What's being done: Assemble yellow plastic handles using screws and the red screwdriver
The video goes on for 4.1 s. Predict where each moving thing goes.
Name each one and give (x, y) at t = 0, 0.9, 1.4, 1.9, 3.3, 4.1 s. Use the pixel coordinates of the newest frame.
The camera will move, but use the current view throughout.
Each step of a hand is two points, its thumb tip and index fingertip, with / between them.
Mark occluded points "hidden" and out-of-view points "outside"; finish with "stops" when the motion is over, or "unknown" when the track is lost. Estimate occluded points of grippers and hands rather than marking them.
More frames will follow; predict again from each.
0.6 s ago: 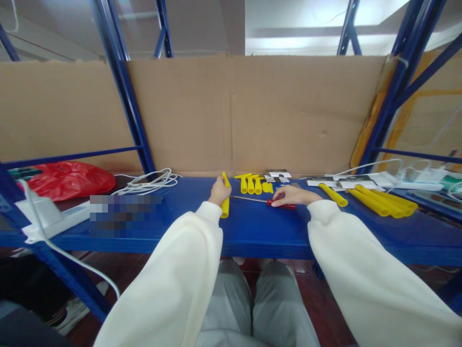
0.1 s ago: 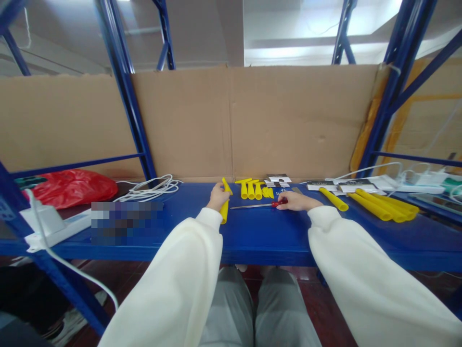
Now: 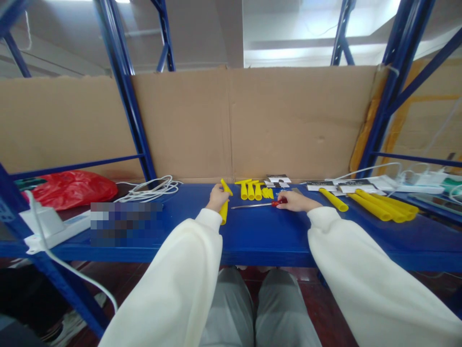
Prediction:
red-handled screwdriver: (264, 205) (269, 185) (269, 185) (266, 190) stops
left hand: (229, 195)/(225, 186) (238, 190)/(235, 183) (235, 192)/(234, 182) (234, 196)/(234, 186) stops
right hand: (277, 205)/(278, 204) (281, 188)/(281, 186) (281, 189)/(281, 187) (278, 193)/(279, 190) (279, 199)/(279, 194) (278, 198)/(280, 199)

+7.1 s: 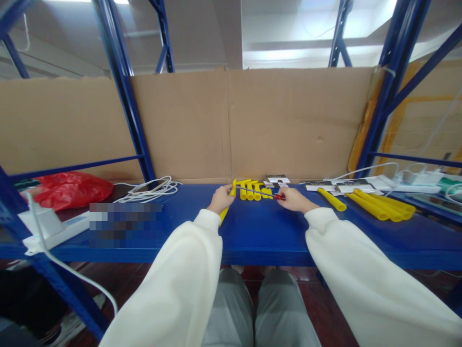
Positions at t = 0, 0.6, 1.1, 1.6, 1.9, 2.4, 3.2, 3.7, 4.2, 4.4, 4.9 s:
red-handled screwdriver: (266, 195) (265, 195) (265, 194) (265, 195) (265, 194) (265, 193) (265, 194) (263, 204) stops
yellow T-shaped plastic handle: (229, 203) (229, 204) (228, 204) (229, 204) (229, 204) (229, 204) (229, 204) (229, 203) (242, 194) (248, 193) (255, 194)
left hand: (234, 196)/(234, 186) (234, 196)/(235, 186) (233, 196)/(236, 187) (233, 196)/(236, 186) (234, 196)/(236, 186) (234, 196)/(237, 187) (234, 196)/(238, 187) (233, 195)/(237, 185) (242, 195)/(250, 184) (245, 196)/(255, 186) (254, 197)/(264, 189)
right hand: (279, 199)/(278, 200) (278, 201)/(279, 202) (280, 199)/(279, 200) (279, 201)/(280, 203) (279, 200)/(278, 201) (280, 199)/(279, 199) (281, 199)/(280, 201) (280, 205)/(275, 205) (268, 209)/(266, 209) (263, 204)/(262, 201) (262, 194)/(262, 196)

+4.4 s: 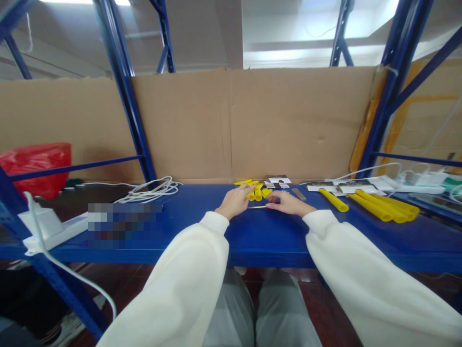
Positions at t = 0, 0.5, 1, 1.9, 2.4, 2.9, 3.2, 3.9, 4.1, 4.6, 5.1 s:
left hand: (246, 197)/(256, 186) (255, 198)/(265, 189) (256, 198)/(266, 190) (255, 199)/(265, 190) (254, 197)/(265, 189) (248, 192)/(256, 180) (248, 193)/(256, 182) stops
right hand: (265, 205)/(263, 202) (263, 195)/(263, 197) (263, 194)/(267, 198) (263, 193)/(267, 197) (263, 192)/(269, 196) (265, 191)/(268, 195) (284, 185)/(286, 189) (293, 189)/(290, 190) (298, 191)/(291, 191) (296, 196)/(286, 195) (293, 191)/(285, 188)

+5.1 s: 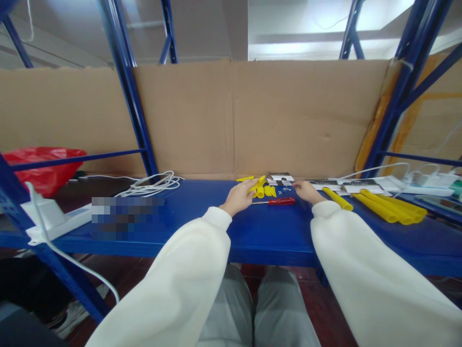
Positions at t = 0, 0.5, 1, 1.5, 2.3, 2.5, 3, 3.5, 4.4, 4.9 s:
yellow T-shaped plastic handle: (254, 188) (271, 193) (275, 197) (270, 193) (250, 184) (252, 188) (251, 192) stops
left hand: (253, 192)/(260, 180) (278, 182)/(281, 175) unknown
right hand: (295, 189)/(288, 186) (288, 175)/(290, 178) (292, 180)/(293, 180) (292, 178)/(289, 182) (290, 196)/(287, 197) (292, 196)/(288, 197) (297, 196)/(292, 198) (290, 199)/(280, 202) (283, 192)/(279, 196) (276, 189)/(275, 194)

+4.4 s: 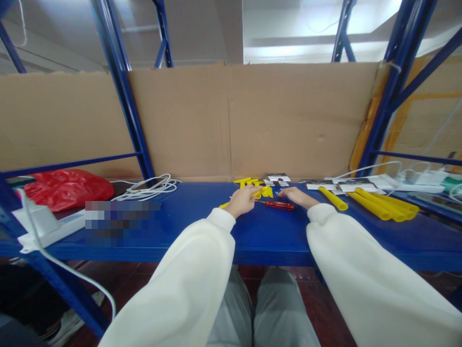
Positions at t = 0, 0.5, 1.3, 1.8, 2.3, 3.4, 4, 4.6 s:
left hand: (253, 197)/(262, 187) (254, 195)/(266, 192) (253, 195)/(264, 190) (252, 195)/(264, 191) (252, 196)/(265, 192) (253, 196)/(265, 193) (257, 196)/(269, 194) (256, 195)/(266, 194)
right hand: (280, 193)/(276, 196) (273, 190)/(272, 195) (300, 183)/(302, 187) (295, 188)/(301, 192) (298, 189)/(303, 190) (296, 194)/(294, 194) (275, 189)/(265, 182) (275, 189)/(269, 190)

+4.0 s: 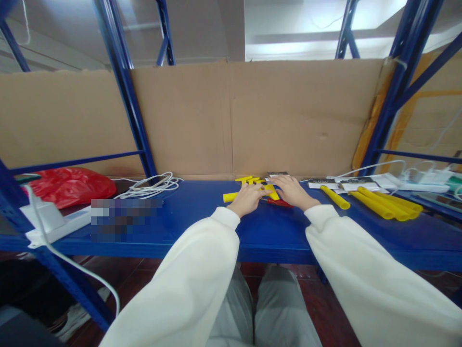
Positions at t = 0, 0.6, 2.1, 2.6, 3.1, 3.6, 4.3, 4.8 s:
yellow T-shaped plastic handle: (249, 195) (249, 194) (244, 193) (245, 194) (260, 181) (267, 175) (233, 185) (236, 186)
left hand: (259, 194)/(271, 193) (258, 193)/(267, 192) (248, 189)/(255, 182) (250, 192)/(257, 186) (254, 193)/(260, 177) (254, 189)/(258, 176) (236, 185)/(231, 181) (235, 190)/(238, 187)

